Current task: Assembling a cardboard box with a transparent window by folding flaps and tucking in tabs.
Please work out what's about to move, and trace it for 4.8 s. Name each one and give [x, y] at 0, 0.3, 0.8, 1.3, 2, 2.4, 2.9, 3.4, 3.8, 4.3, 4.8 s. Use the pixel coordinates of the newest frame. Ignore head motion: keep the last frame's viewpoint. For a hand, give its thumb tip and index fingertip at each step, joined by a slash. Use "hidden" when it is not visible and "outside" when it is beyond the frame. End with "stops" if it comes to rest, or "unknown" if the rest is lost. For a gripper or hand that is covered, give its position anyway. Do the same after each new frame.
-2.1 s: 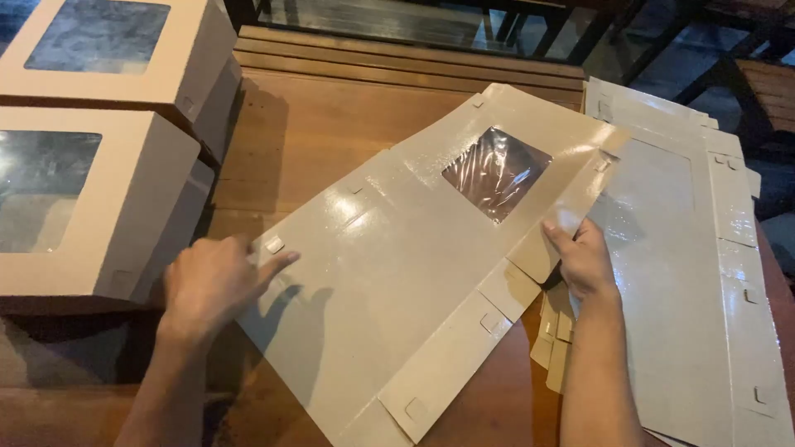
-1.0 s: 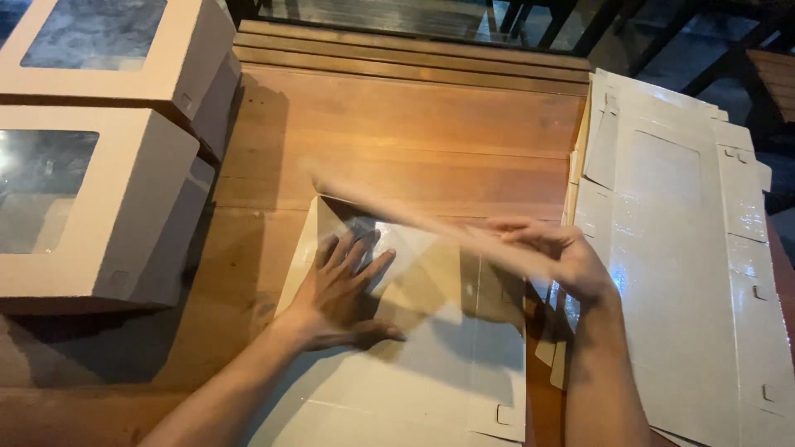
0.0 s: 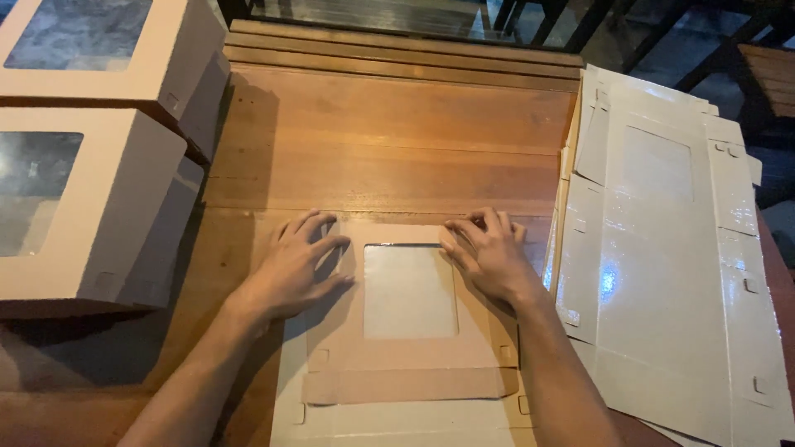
cardboard box blank with clear window: [407, 329] [403, 335] [386, 350] [373, 354] [390, 345] [391, 347] [393, 348] [383, 357] [379, 350] [390, 341] [406, 327]
left hand: [348, 282]/[349, 245] [365, 262]/[354, 239] [352, 249]/[341, 259] [375, 253]/[367, 257] [348, 240]/[340, 249] [347, 240]/[339, 252] [336, 238]/[331, 253] [373, 265]/[363, 269] [365, 249]/[349, 259] [327, 233]/[320, 249] [295, 253]/[307, 203]
right hand: [444, 246]/[450, 228] [435, 238]/[448, 227] [426, 251]/[438, 253] [417, 251]/[427, 261] [422, 245]/[429, 249] [417, 247]/[428, 256] [407, 249]/[420, 256] [389, 254]/[400, 259] [416, 245]/[427, 252] [437, 236]/[447, 248] [473, 217]/[477, 239]

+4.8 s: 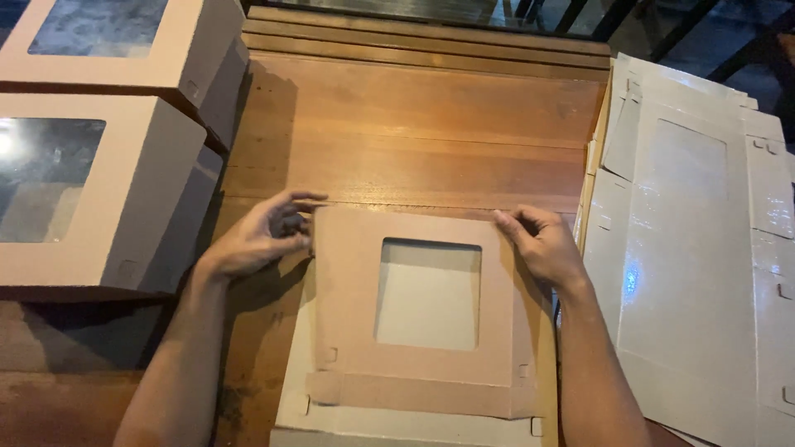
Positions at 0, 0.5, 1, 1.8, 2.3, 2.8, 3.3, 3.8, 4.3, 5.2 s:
cardboard box blank with clear window: [422, 323] [426, 324] [399, 253] [405, 255] [382, 224] [384, 190] [385, 181] [383, 177] [391, 172] [401, 168]
left hand: [312, 245]/[325, 195] [336, 258]/[343, 209] [289, 183]/[289, 201] [387, 265]/[373, 214] [366, 243]/[332, 181] [359, 295]/[349, 216] [321, 235]/[286, 213] [337, 242]/[304, 207] [295, 200]/[277, 191] [317, 233]/[282, 191]
right hand: [494, 213]/[498, 235] [501, 212]/[494, 225] [555, 210]/[508, 199] [492, 215]/[516, 176] [439, 318]/[439, 234] [450, 260]/[484, 203] [468, 262]/[510, 199] [463, 261]/[478, 201] [508, 218]/[507, 188] [509, 235]/[523, 191]

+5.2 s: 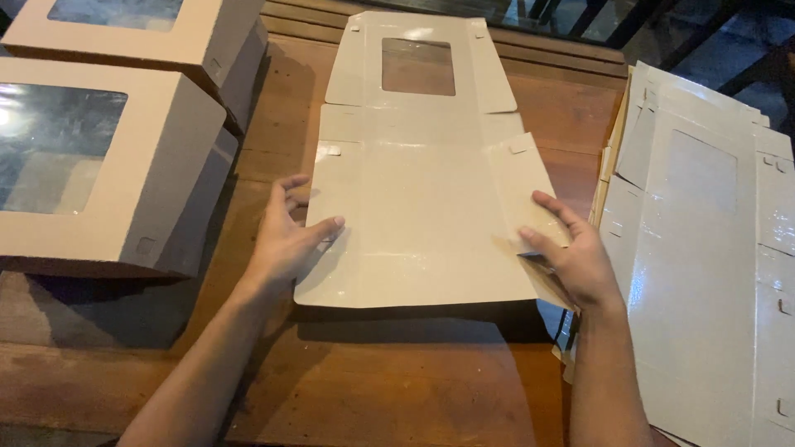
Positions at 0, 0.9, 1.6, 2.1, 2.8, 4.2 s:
cardboard box blank with clear window: [422, 161] [440, 168] [431, 162] [432, 158] [432, 153] [423, 150]
left hand: [334, 221]/[300, 178] [384, 257]/[364, 211] [322, 223]/[325, 195] [327, 201]/[338, 202] [343, 209]/[342, 209] [346, 215]/[336, 234]
right hand: [526, 235]/[541, 192] [526, 257]/[531, 207] [544, 228]/[531, 208] [515, 321]/[506, 217] [525, 246]/[517, 209] [488, 245]/[493, 224]

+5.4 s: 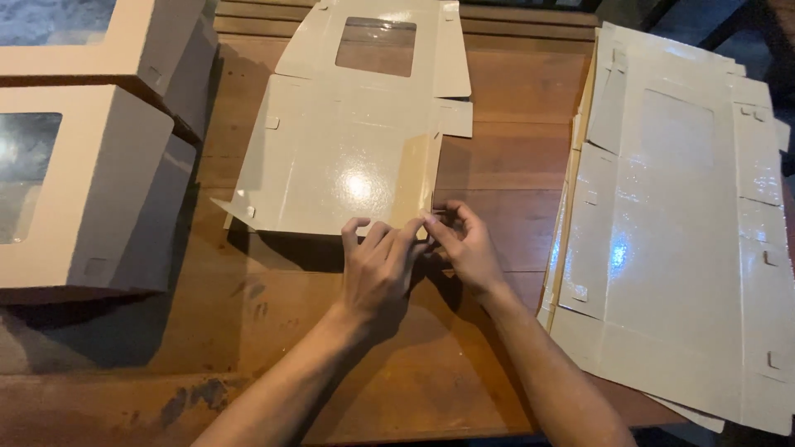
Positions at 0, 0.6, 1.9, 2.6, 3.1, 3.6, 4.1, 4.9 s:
left hand: [425, 242]/[423, 220] [394, 231]/[391, 225] [394, 234]/[396, 230] [401, 236]/[402, 233] [406, 246]/[408, 237] [409, 248]/[409, 234] [428, 262]/[421, 240] [427, 261]/[414, 237]
right hand: [423, 219]/[429, 206] [423, 232]/[430, 196] [420, 230]/[426, 191] [420, 229]/[430, 194] [423, 231]/[433, 201] [420, 230]/[425, 203] [427, 228]/[424, 207] [423, 235]/[426, 211]

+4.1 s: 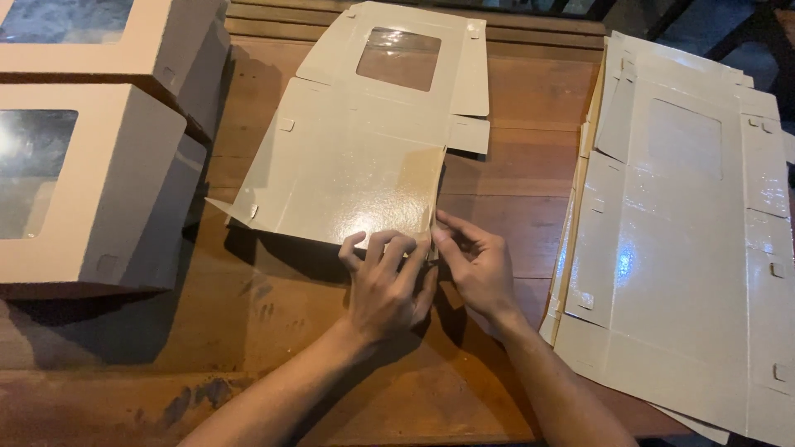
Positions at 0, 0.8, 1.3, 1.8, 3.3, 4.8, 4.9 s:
left hand: [436, 266]/[430, 244] [435, 266]/[422, 240] [434, 269]/[423, 242] [411, 252]/[409, 240] [410, 276]/[410, 264] [416, 268]/[414, 256] [416, 277]/[419, 258]
right hand: [436, 233]/[433, 211] [431, 239]/[434, 215] [428, 237]/[428, 218] [445, 235]/[438, 209] [420, 252]/[415, 267] stops

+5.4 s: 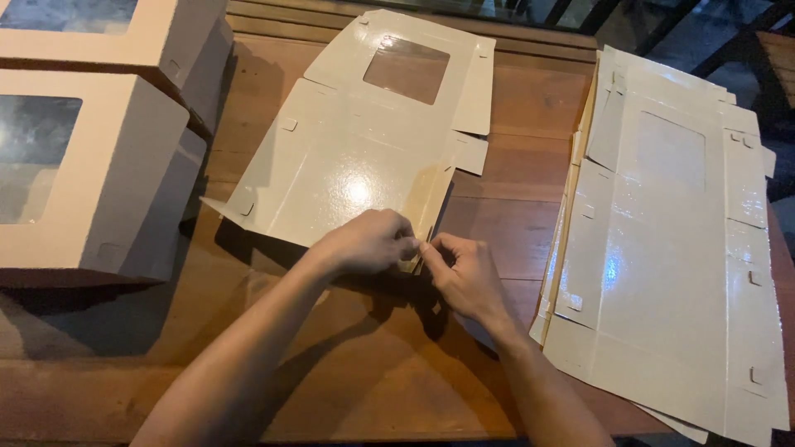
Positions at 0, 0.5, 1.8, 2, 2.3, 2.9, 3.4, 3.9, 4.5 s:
cardboard box blank with clear window: [373, 149] [375, 151] [375, 150] [380, 153] [398, 151] [433, 146] stops
left hand: [414, 243]/[409, 254] [413, 257]/[414, 255] [422, 262]/[417, 252] [439, 262]/[430, 257] [418, 251]/[392, 236] [357, 214]/[343, 226] [393, 234]/[390, 248] [404, 241]/[395, 245] [404, 246]/[391, 240]
right hand: [419, 246]/[424, 267] [414, 261]/[423, 229] [450, 228]/[450, 220] [436, 232]/[454, 209] [489, 227]/[495, 194] [410, 283]/[421, 265] [430, 238]/[439, 217] [407, 251]/[410, 239] [416, 248]/[416, 235]

